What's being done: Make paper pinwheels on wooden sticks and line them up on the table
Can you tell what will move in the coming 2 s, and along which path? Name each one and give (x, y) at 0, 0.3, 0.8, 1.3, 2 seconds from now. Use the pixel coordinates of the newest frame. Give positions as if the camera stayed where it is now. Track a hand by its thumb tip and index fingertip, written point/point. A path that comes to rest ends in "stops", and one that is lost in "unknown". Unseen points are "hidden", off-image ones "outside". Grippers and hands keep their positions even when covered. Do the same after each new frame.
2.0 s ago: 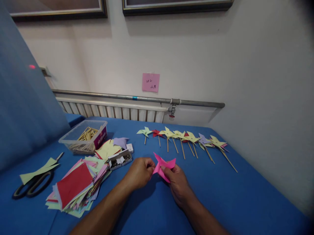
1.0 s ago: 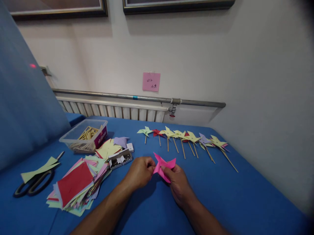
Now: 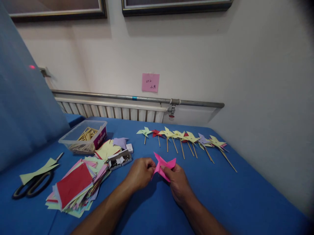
pink paper pinwheel on a wooden stick: (162, 166) (163, 165) (161, 162) (150, 148) (152, 148)
left hand: (151, 169)/(155, 172) (150, 171)/(153, 174) (151, 171)/(151, 172) (155, 159)/(150, 162) (154, 156)/(150, 163)
right hand: (159, 164)/(160, 165) (161, 163)/(164, 163) (165, 158)/(166, 161) (148, 174)/(151, 180) (153, 174)/(154, 180)

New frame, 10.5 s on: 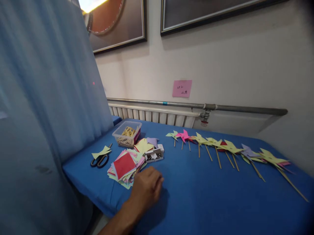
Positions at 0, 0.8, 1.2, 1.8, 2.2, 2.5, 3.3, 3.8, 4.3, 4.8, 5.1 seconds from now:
red paper square: (124, 164) (124, 163) (126, 162) (147, 142) (192, 158) (193, 165) (191, 165) stops
left hand: (159, 175)/(160, 178) (127, 171)/(128, 168) (126, 169)/(128, 170) (147, 146)/(149, 147) (195, 170)/(195, 174) (182, 157)/(183, 158) (188, 158)/(182, 160) (187, 159)/(181, 160) (187, 159)/(181, 160) (186, 159)/(183, 158) (188, 157)/(183, 156)

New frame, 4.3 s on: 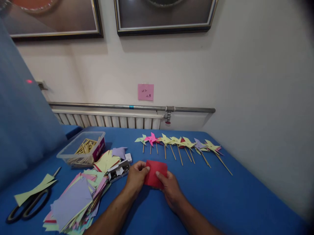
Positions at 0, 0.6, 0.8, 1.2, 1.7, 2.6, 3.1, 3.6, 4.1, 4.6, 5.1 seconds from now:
red paper square: (156, 174) (155, 173) (155, 174) (157, 173) (158, 176) (158, 174) (156, 174) (155, 179) (154, 183) (156, 174) (157, 175)
left hand: (152, 166)/(148, 169) (151, 168)/(149, 167) (151, 166)/(148, 164) (153, 168)/(149, 171) (151, 169)/(155, 172) (152, 171)/(154, 175) (156, 170)/(150, 175) (151, 173)/(148, 161) (152, 184)/(152, 177) (156, 174)/(152, 166) (155, 168)/(150, 168)
right hand: (155, 169)/(153, 169) (155, 171)/(153, 167) (155, 172)/(152, 168) (156, 169)/(154, 168) (156, 169)/(153, 171) (156, 170)/(154, 170) (155, 171)/(153, 171) (152, 176)/(149, 175) (151, 180)/(150, 181) (154, 172)/(152, 170) (155, 173)/(155, 174)

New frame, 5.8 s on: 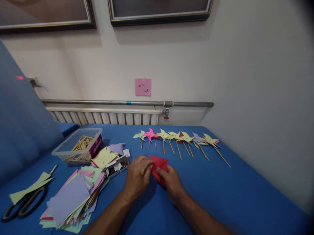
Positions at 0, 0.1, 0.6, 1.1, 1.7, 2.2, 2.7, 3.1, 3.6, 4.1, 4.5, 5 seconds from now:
red paper square: (158, 168) (158, 168) (158, 169) (159, 170) (160, 169) (156, 170) (154, 174) (151, 165) (155, 164) (158, 166) (157, 167) (159, 168)
left hand: (150, 164)/(156, 165) (149, 164)/(154, 165) (150, 165)/(155, 169) (153, 167)/(156, 170) (152, 169)/(157, 170) (153, 167)/(150, 169) (157, 176)/(155, 175) (152, 166)/(151, 167) (156, 165)/(152, 168) (150, 159)/(146, 159) (149, 162)/(147, 164) (152, 167)/(157, 171)
right hand: (154, 167)/(155, 168) (154, 167)/(155, 168) (154, 166)/(153, 168) (154, 167)/(154, 169) (157, 164)/(153, 165) (153, 168)/(152, 170) (151, 174)/(151, 176) (158, 165)/(150, 162) (153, 164)/(153, 162) unknown

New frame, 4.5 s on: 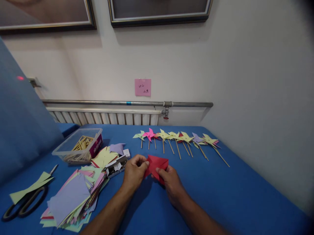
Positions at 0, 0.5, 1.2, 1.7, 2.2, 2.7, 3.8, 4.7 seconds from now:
red paper square: (156, 167) (159, 168) (160, 168) (159, 166) (155, 172) (153, 175) (156, 168) (160, 169)
left hand: (149, 161)/(147, 164) (152, 167)/(157, 170) (152, 168)/(157, 172) (151, 162)/(149, 164) (152, 170)/(150, 159) (151, 181)/(157, 171) (158, 169)/(153, 163) (153, 169)/(157, 172)
right hand: (154, 167)/(153, 165) (155, 168)/(154, 163) (156, 165)/(154, 167) (156, 166)/(156, 166) (154, 175)/(150, 173) (153, 180)/(149, 178) (155, 167)/(155, 168) (156, 169)/(155, 170)

